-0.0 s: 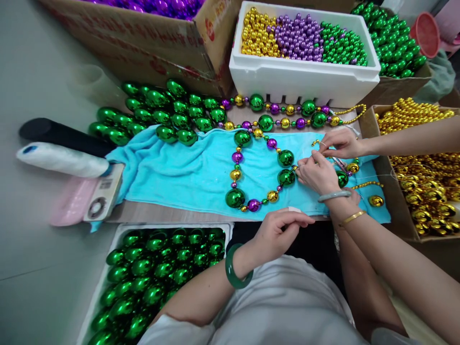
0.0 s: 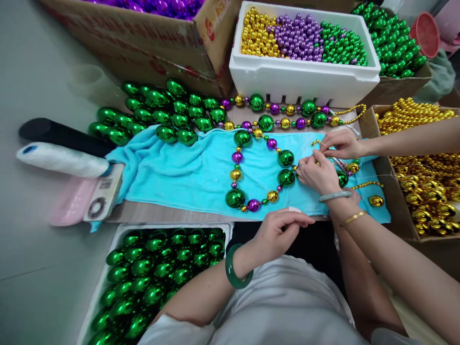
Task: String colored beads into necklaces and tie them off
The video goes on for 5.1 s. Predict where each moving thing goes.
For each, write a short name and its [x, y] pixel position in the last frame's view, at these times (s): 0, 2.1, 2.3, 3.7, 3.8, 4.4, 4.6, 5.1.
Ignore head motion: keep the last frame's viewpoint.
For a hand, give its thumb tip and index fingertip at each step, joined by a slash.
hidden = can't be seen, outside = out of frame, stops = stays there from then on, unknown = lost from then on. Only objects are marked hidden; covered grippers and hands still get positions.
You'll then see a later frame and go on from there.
right hand: [292, 174]/[303, 182] [283, 182]/[287, 182] [284, 170]/[296, 180] [307, 176]/[307, 177] [302, 188]/[302, 182] [303, 192]/[305, 197] [294, 203]/[301, 204] [302, 182]/[313, 183]

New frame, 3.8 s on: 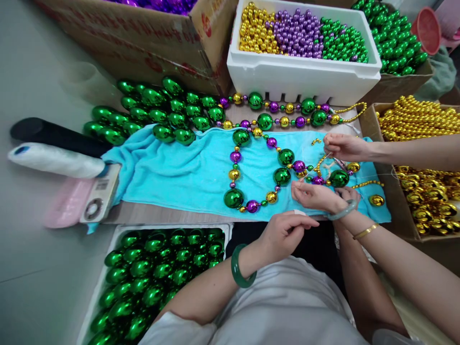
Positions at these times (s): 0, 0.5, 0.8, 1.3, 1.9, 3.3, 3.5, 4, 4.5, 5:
right hand: [302, 188]/[301, 181] [302, 192]/[305, 197] [294, 203]/[301, 204] [302, 182]/[313, 182] [302, 173]/[313, 180] [318, 167]/[304, 163] [318, 161]/[310, 158] [308, 166]/[307, 164] [316, 166]/[315, 163] [312, 169]/[319, 159]

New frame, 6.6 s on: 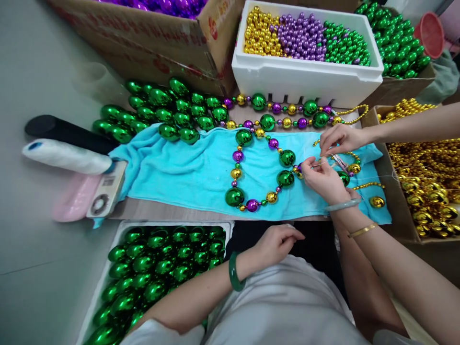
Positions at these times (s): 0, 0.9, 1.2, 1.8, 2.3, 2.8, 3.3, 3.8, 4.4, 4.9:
left hand: [292, 238]/[306, 240] [263, 236]/[267, 236] stops
right hand: [323, 156]/[318, 161] [325, 158]/[321, 157] [322, 161]/[315, 165] [316, 161]/[314, 162] [316, 164]/[310, 167] [313, 165]/[308, 167] [314, 168]/[303, 176] [314, 166]/[305, 181] [313, 168]/[300, 174] [302, 182]/[305, 187]

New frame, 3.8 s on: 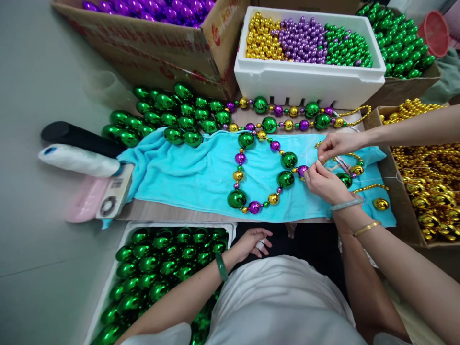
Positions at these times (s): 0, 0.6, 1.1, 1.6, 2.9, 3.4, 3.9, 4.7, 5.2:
pink lighter: hidden hidden hidden hidden hidden hidden hidden [369, 149] [369, 167]
left hand: [267, 235]/[271, 235] [267, 236]/[271, 235] [268, 236]/[271, 235] [269, 236]/[271, 235] [267, 233]/[269, 232] [267, 231]/[268, 231] [268, 225]/[267, 227] [271, 231]/[271, 232] [269, 212]/[276, 206]
right hand: [316, 168]/[307, 183] [314, 170]/[302, 176] [303, 184]/[307, 189] [329, 172]/[328, 188] [338, 195]/[333, 192] [352, 175]/[346, 172] [342, 138]/[345, 137] [367, 154]/[367, 153] [369, 175]/[364, 173]

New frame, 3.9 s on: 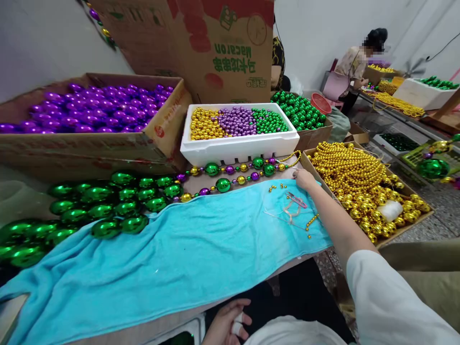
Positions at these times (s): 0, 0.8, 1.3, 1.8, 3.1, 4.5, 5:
pink lighter: hidden [310, 185] [315, 200] stops
left hand: [247, 299]/[248, 300] [252, 304]/[254, 306] [240, 282]/[248, 271] [241, 275]/[236, 257] [239, 274]/[235, 259] unknown
right hand: [292, 180]/[294, 177] [312, 188]/[313, 187] [319, 205]/[316, 205] [316, 236]/[311, 237] [305, 241]/[301, 240] [299, 246]/[295, 243] [292, 245]/[289, 243]

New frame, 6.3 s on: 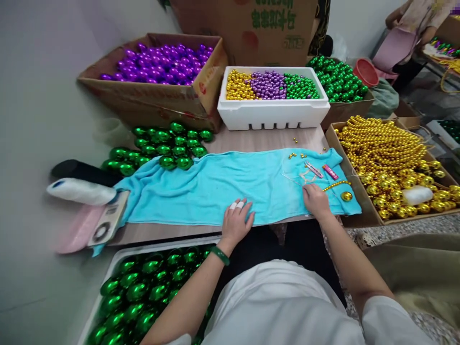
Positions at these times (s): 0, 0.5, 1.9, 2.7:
pink thread snips: [313, 170] [312, 166] [335, 163] hidden
left hand: [253, 213]/[251, 203] [251, 213]/[250, 202] [199, 195]/[197, 189] [172, 187]/[170, 182]
right hand: [304, 189]/[302, 189] [312, 173]/[309, 173] [318, 185]/[313, 179] [304, 197]/[304, 187]

